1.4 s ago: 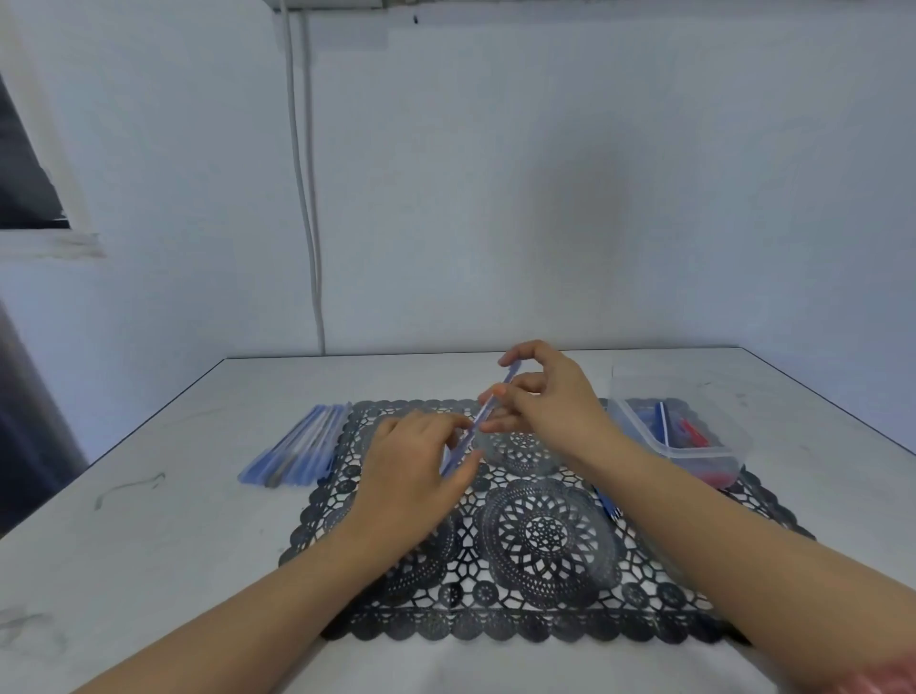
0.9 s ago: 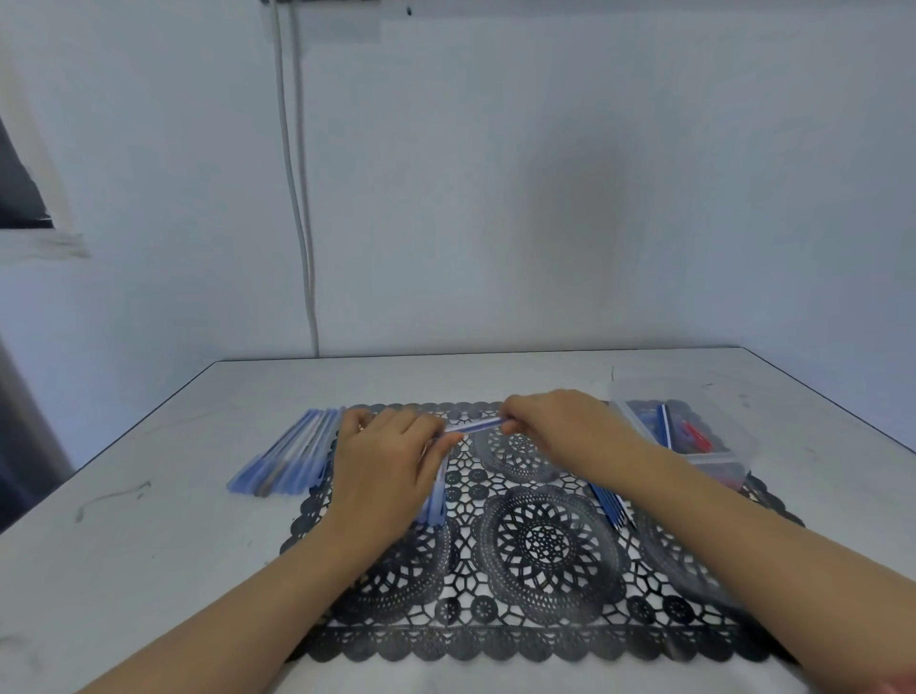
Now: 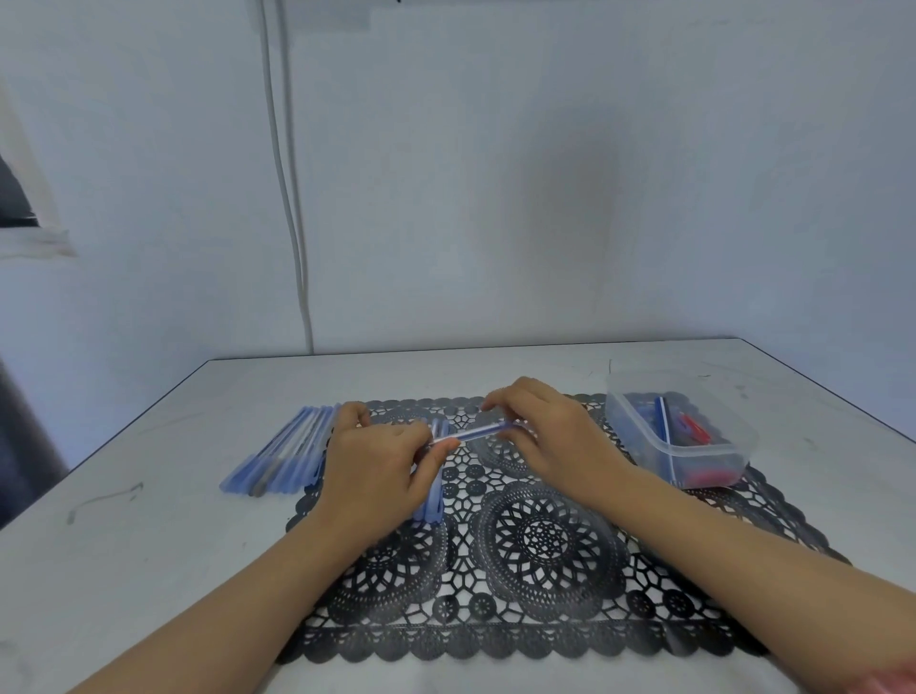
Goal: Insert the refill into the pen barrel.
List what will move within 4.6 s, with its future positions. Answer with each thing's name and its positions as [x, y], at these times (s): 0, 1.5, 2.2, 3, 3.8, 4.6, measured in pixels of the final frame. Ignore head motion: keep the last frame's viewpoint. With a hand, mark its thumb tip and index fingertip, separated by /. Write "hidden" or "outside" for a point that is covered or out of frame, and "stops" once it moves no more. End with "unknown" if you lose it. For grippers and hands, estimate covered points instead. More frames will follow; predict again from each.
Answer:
translucent blue pen barrel: [451, 436] [440, 441] [440, 442] [437, 440] [431, 443] [418, 428]
left hand: [450, 424]/[415, 456] [448, 426]/[414, 456] [450, 432]/[414, 460] [444, 427]/[411, 456] [437, 432]/[399, 468] [421, 419]/[388, 461]
right hand: [498, 430]/[482, 409] [494, 435]/[462, 418] [503, 449]/[471, 417] [508, 445]/[483, 422] [491, 439]/[474, 429] [490, 451]/[497, 451]

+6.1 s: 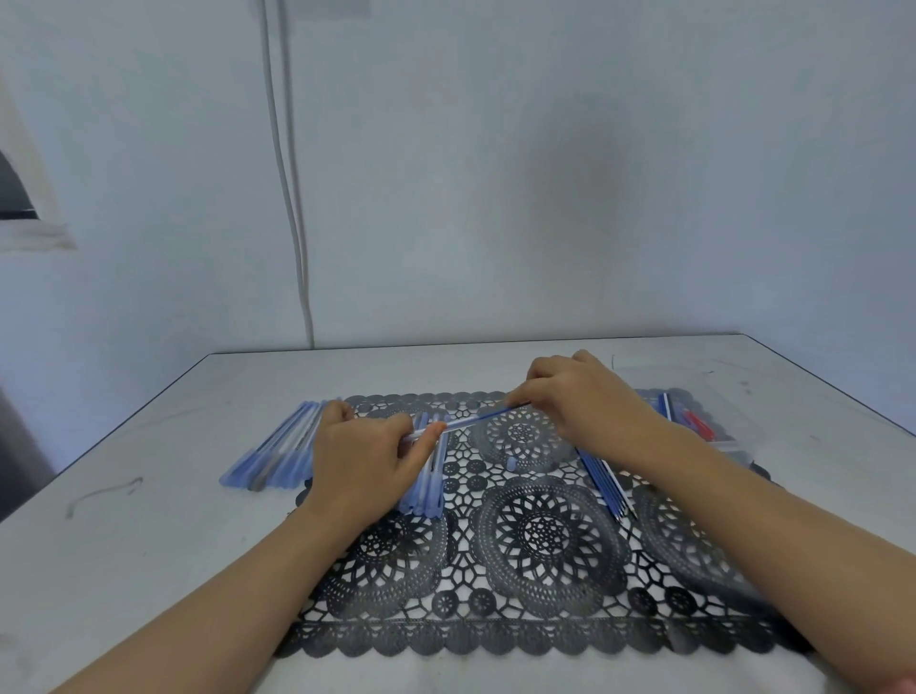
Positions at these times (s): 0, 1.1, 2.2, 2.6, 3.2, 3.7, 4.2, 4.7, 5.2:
thin blue ink refill: [479, 416] [586, 474] [573, 465] [573, 465] [573, 465] [573, 465] hidden hidden hidden
thin blue ink refill: hidden hidden hidden hidden [613, 342] [544, 378] [518, 406] [541, 413] [542, 413]
right hand: [545, 404]/[505, 400] [579, 432]/[565, 454] [665, 420]/[664, 412] [667, 419]/[665, 413] [635, 352]/[605, 355] [542, 390]/[525, 378] [553, 432]/[507, 403] [545, 436]/[477, 404] [532, 439]/[479, 407]

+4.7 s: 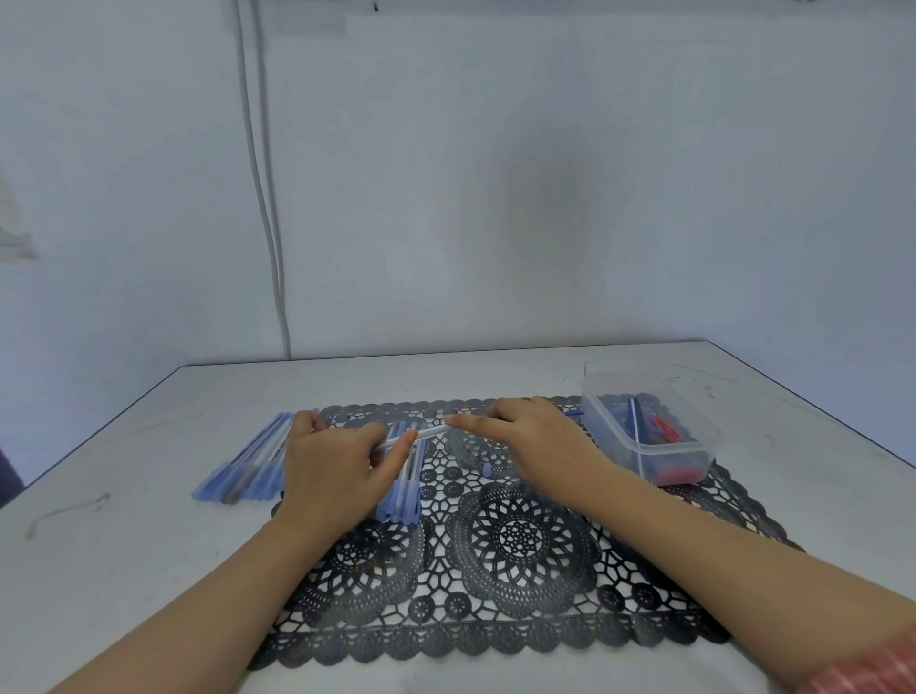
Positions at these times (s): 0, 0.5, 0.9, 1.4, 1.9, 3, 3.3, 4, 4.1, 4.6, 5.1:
small blue pen tip cap: [487, 468] [487, 468] [487, 468] [487, 468] [487, 468] [487, 468] [487, 468] [472, 437] stops
thin blue ink refill: [515, 419] [516, 419] [514, 422] [482, 423] [444, 434] [433, 445] [432, 437] [431, 438] hidden hidden hidden
left hand: [409, 426]/[372, 465] [408, 426]/[372, 464] [414, 429]/[376, 467] [416, 429]/[379, 467] [417, 428]/[379, 466] [426, 433]/[388, 464] stops
right hand: [519, 441]/[452, 412] [507, 444]/[455, 414] [499, 436]/[459, 422] [475, 422]/[502, 412] [507, 443]/[476, 417] [469, 438]/[459, 430] [489, 428]/[472, 426] [474, 451]/[465, 441] [478, 437]/[467, 427] [478, 438]/[466, 425] [475, 440]/[461, 422]

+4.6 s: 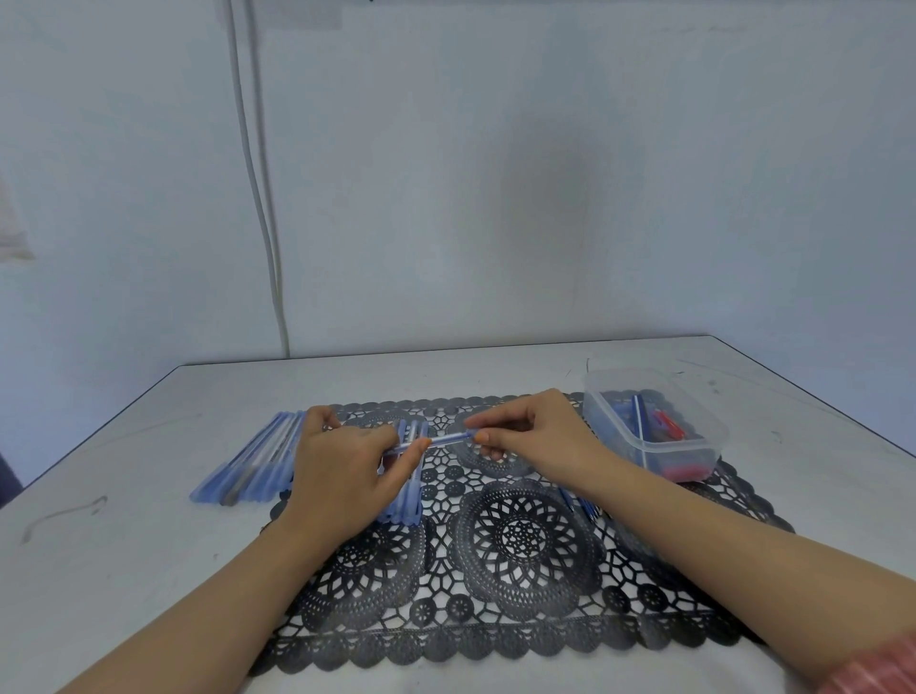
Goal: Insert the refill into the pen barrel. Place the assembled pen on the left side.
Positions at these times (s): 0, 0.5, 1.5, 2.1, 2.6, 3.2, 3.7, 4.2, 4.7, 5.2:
translucent blue pen barrel: [415, 445] [416, 446] [417, 443] [420, 446] [423, 446] [396, 399] [297, 412] [231, 438] hidden hidden
small blue pen tip cap: [471, 434] [470, 435] [471, 433] hidden hidden [445, 364] [331, 373] [258, 407] hidden hidden
translucent blue pen barrel: hidden hidden hidden hidden hidden [416, 473] [416, 473] [423, 479] [424, 478] [438, 507]
left hand: [422, 430]/[387, 464] [424, 430]/[389, 464] [424, 429]/[391, 464] [424, 429]/[388, 464] [434, 434]/[386, 464] [386, 404]/[385, 406] [297, 408]/[310, 421] [212, 446]/[215, 447] [206, 448]/[211, 450] [214, 449]/[220, 451]
right hand: [479, 437]/[467, 423] [476, 439]/[462, 420] [467, 433]/[464, 438] [467, 429]/[468, 445] [471, 424]/[489, 461] [459, 434]/[445, 445] [425, 494]/[398, 457] [436, 482]/[400, 477] [430, 489]/[400, 477] [440, 498]/[416, 499]

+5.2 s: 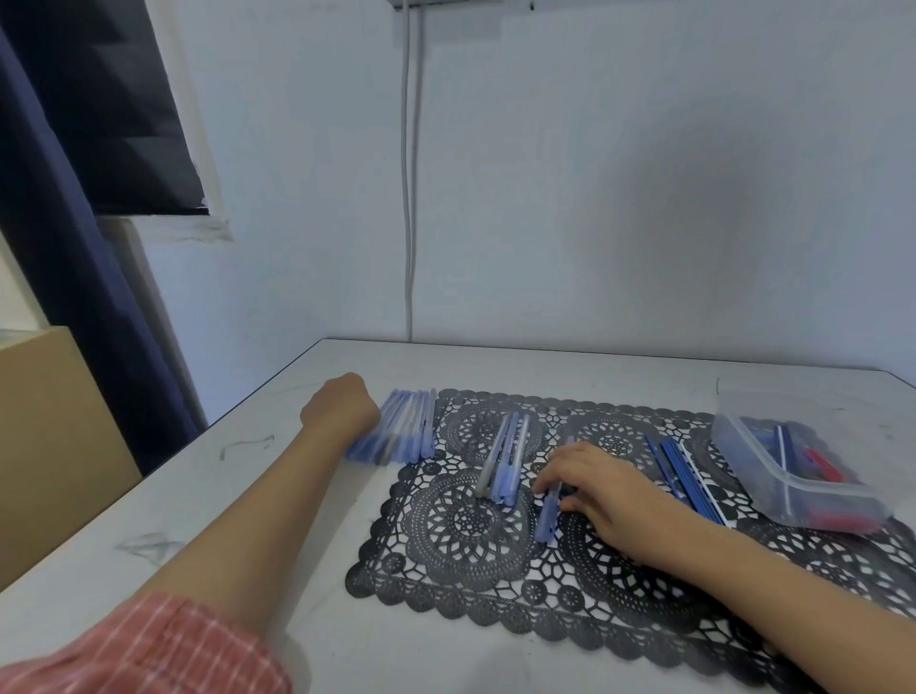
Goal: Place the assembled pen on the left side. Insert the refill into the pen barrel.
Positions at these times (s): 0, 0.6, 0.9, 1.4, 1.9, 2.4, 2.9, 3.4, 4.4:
translucent blue pen barrel: [551, 501] [529, 453] [568, 452] [554, 423] [550, 436] [552, 439] [544, 434] stops
left hand: [353, 413]/[358, 414] [540, 434]/[531, 446] [565, 450]/[568, 469] [564, 422]/[523, 449] [562, 425]/[508, 462] [563, 432]/[512, 458] [559, 434]/[510, 452] stops
right hand: [553, 493]/[529, 489] [571, 455]/[535, 432] [566, 460]/[555, 410] [594, 428]/[598, 414] [606, 433]/[600, 428] [604, 432]/[604, 432] [597, 448]/[572, 422] [597, 441]/[576, 419] [604, 441]/[582, 420]

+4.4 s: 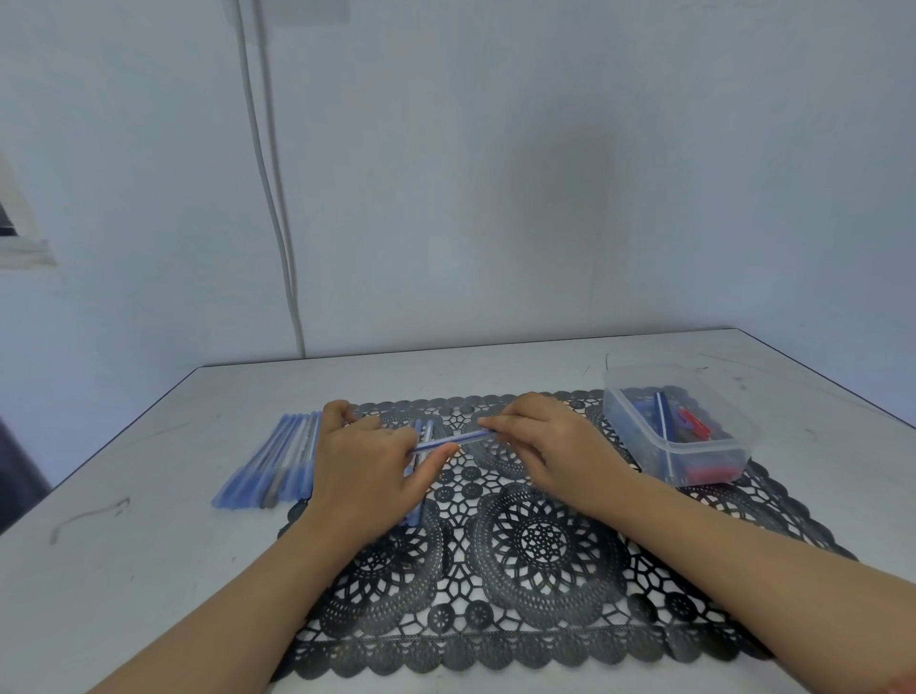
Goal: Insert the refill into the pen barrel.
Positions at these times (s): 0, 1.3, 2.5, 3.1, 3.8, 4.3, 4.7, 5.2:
thin blue ink refill: hidden [466, 419] [462, 424] [446, 446] [468, 437] [555, 398] [571, 464] [573, 474]
left hand: [453, 437]/[402, 467] [433, 423]/[387, 467] [433, 429]/[389, 467] [451, 440]/[402, 471] [447, 437]/[394, 474] stops
right hand: [502, 437]/[479, 419] [525, 414]/[492, 373] [496, 435]/[496, 444] [482, 454]/[458, 434] [526, 446]/[493, 431] [581, 391]/[554, 395] [558, 417]/[547, 435] [561, 434]/[535, 444]

